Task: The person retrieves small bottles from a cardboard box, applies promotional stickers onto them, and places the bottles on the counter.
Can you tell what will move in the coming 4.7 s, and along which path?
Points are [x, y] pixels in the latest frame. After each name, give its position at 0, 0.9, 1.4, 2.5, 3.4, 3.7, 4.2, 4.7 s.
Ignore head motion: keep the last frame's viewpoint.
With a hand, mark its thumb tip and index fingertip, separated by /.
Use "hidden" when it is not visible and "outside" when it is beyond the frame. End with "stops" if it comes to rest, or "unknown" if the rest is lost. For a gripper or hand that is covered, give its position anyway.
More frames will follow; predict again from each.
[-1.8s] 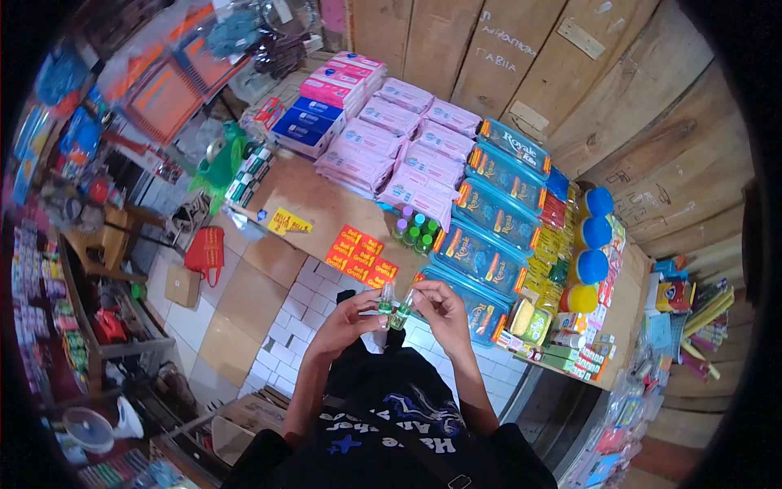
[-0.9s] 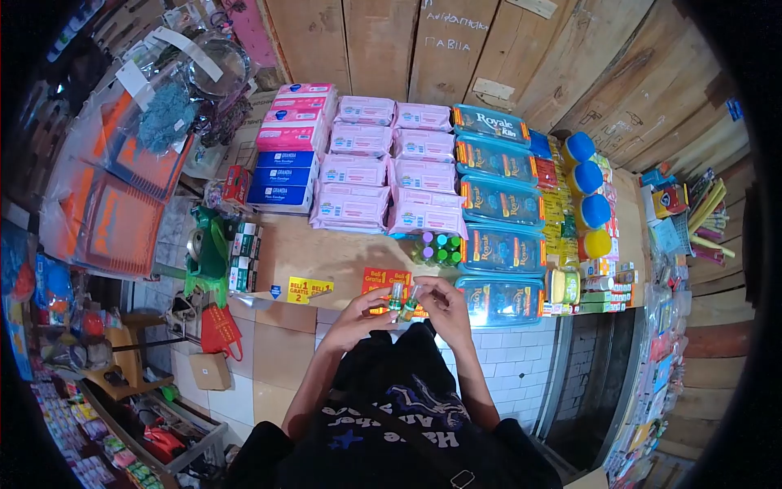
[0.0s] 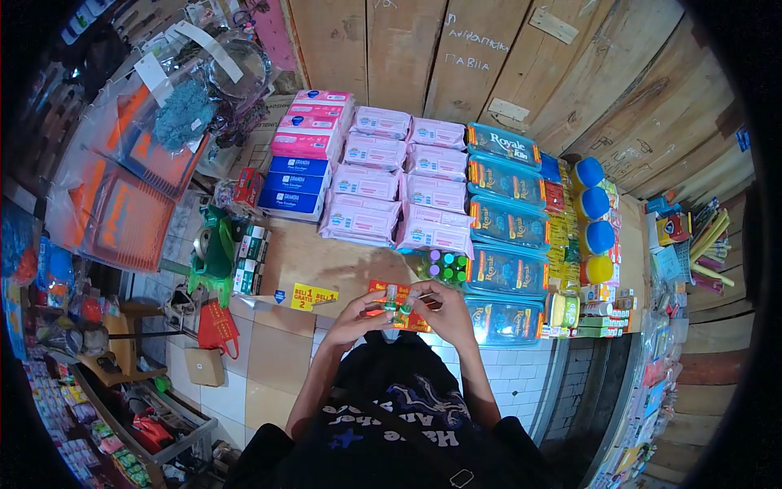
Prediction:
small clear bottle with green label: [406, 307] [409, 307] [434, 301] [426, 292] [425, 283] stops
small clear bottle with green label: [390, 302] [389, 303] [394, 305] [394, 308] [421, 311] [431, 304] [435, 300] [435, 294]
left hand: [390, 315]/[393, 292] [391, 315]/[392, 293] [395, 318]/[396, 296] [397, 321]/[397, 299] [419, 326]/[424, 305] [420, 323]/[424, 302] [425, 322]/[432, 299] [424, 320]/[430, 298]
right hand: [413, 300]/[414, 291] [415, 303]/[417, 292] [428, 298]/[431, 288] [425, 296]/[432, 291] [421, 316]/[418, 318] [429, 309]/[435, 303] [432, 303]/[438, 294] [432, 300]/[439, 291]

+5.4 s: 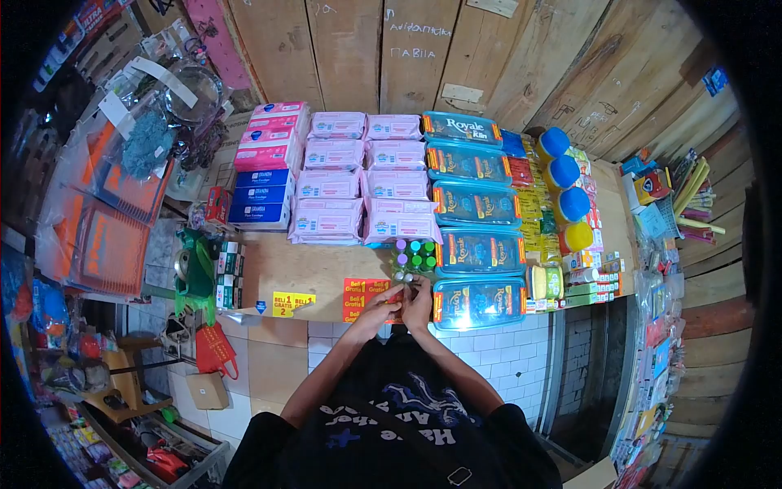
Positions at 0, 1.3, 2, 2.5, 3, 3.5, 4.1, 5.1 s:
left hand: [400, 305]/[404, 285] [381, 334]/[389, 326] [393, 300]/[388, 276] [394, 300]/[389, 276] [390, 303]/[384, 278] [382, 364]/[387, 359] [418, 385]/[407, 365] [515, 398]/[507, 391]
right hand: [408, 287]/[414, 278] [398, 314]/[404, 307] [405, 288]/[414, 280] [402, 285]/[410, 279] [400, 295]/[407, 294] [415, 354]/[420, 361] [451, 405]/[453, 407] [466, 444]/[459, 444]

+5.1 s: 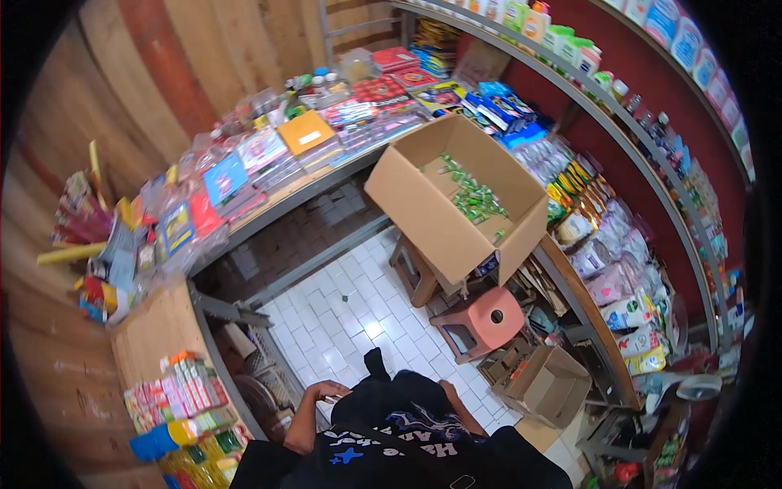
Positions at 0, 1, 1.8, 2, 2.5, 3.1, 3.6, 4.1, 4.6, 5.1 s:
small clear bottle with green label: hidden [433, 125] hidden hidden hidden [455, 121] [453, 123] [450, 124] stops
small clear bottle with green label: hidden hidden hidden hidden hidden hidden hidden hidden [484, 183] [462, 150]
left hand: [352, 393]/[352, 393] [387, 181]/[398, 190] [421, 115]/[428, 114] [420, 120]/[428, 119] [424, 121]/[431, 120] [443, 128]/[447, 126] [446, 135]/[451, 135] [442, 133]/[446, 133] stops
right hand: [431, 387]/[435, 387] [443, 172]/[437, 166] [413, 174]/[426, 159] [409, 176]/[424, 161] [428, 153]/[429, 163] [452, 135]/[457, 135] [455, 134]/[459, 134] [487, 192]/[487, 187] [483, 194]/[484, 186] [455, 150]/[463, 156]

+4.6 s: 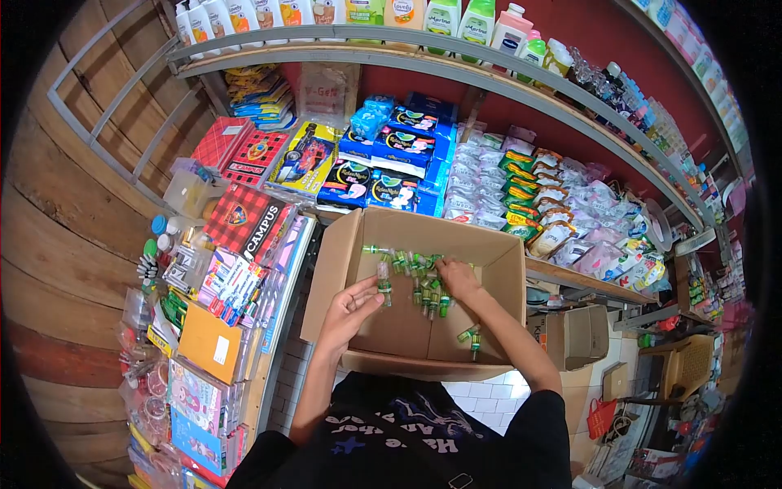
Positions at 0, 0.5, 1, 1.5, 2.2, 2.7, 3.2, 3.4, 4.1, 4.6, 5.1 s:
small clear bottle with green label: [384, 282] [384, 287] [379, 297] [375, 317] [375, 426] outside outside outside outside outside outside
small clear bottle with green label: [437, 262] [417, 287] [399, 304] [399, 315] [388, 405] outside outside outside outside outside outside
left hand: [382, 298]/[378, 280] [381, 303]/[380, 282] [374, 312]/[377, 292] [375, 330]/[371, 310] [384, 430]/[368, 413] outside outside outside outside outside outside
right hand: [445, 276]/[440, 266] [415, 303]/[421, 290] [391, 321]/[399, 303] [395, 333]/[400, 314] [400, 422]/[387, 404] outside outside outside outside outside outside

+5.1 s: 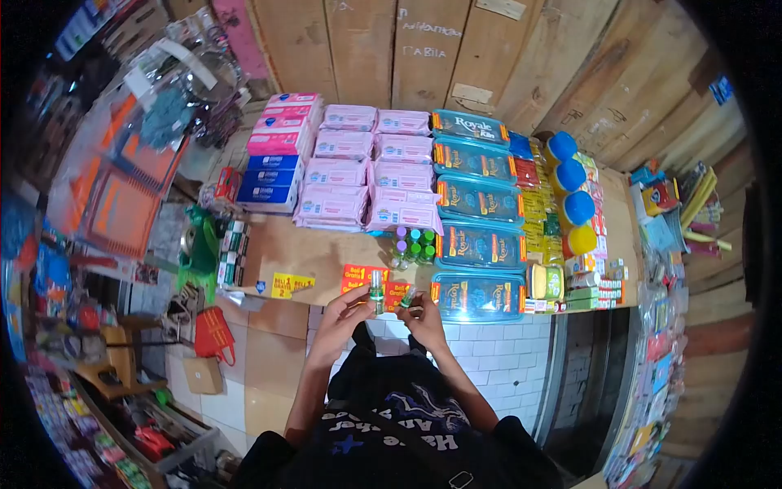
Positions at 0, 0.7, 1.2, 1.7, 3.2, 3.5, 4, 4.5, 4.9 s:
small clear bottle with green label: [376, 292] [366, 281] [375, 280] [370, 280] [417, 287] [424, 272] [423, 269] stops
small clear bottle with green label: [406, 301] [412, 280] [412, 274] [413, 267] stops
left hand: [371, 305]/[374, 288] [355, 288]/[362, 273] [365, 287]/[370, 272] [363, 285]/[367, 271] [412, 301]/[413, 284] [413, 299]/[412, 283] [412, 297]/[419, 281] [415, 296]/[419, 279] [391, 320]/[400, 316]
right hand: [397, 309]/[409, 299] [406, 282]/[417, 276] [407, 279]/[417, 273] [408, 274]/[417, 268] [426, 281]/[430, 271] [426, 274]/[431, 265] [424, 272]/[430, 265] [424, 272]/[433, 266] [396, 298]/[406, 305]

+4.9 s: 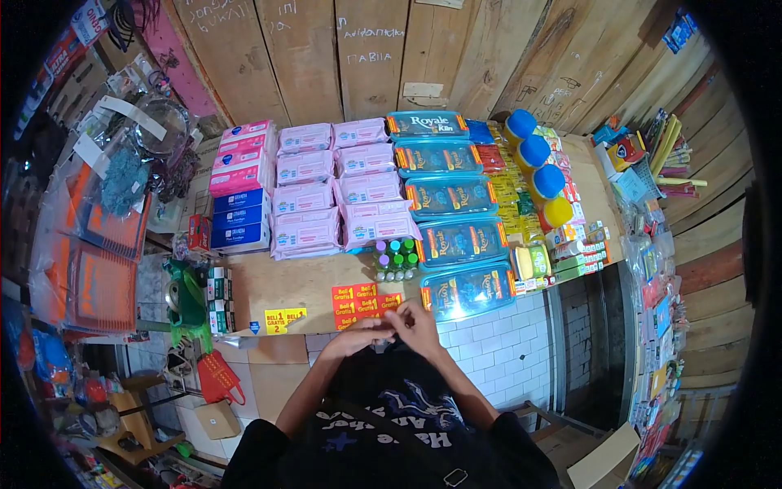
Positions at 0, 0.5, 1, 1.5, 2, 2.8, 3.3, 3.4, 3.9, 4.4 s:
left hand: [389, 333]/[397, 327] [363, 372]/[364, 364] [363, 380]/[358, 382] [407, 385]/[396, 384] [474, 376]/[465, 377] [526, 366]/[518, 360] [566, 393]/[558, 388] [571, 399]/[565, 390] [597, 401]/[589, 396] [608, 412]/[605, 412]
right hand: [390, 313]/[401, 317] [388, 354]/[395, 355] [420, 369]/[425, 376] [452, 397]/[454, 401] [459, 424]/[452, 428] [496, 426]/[485, 424] [525, 438]/[518, 439] [524, 442]/[519, 442] [525, 449]/[522, 446] outside

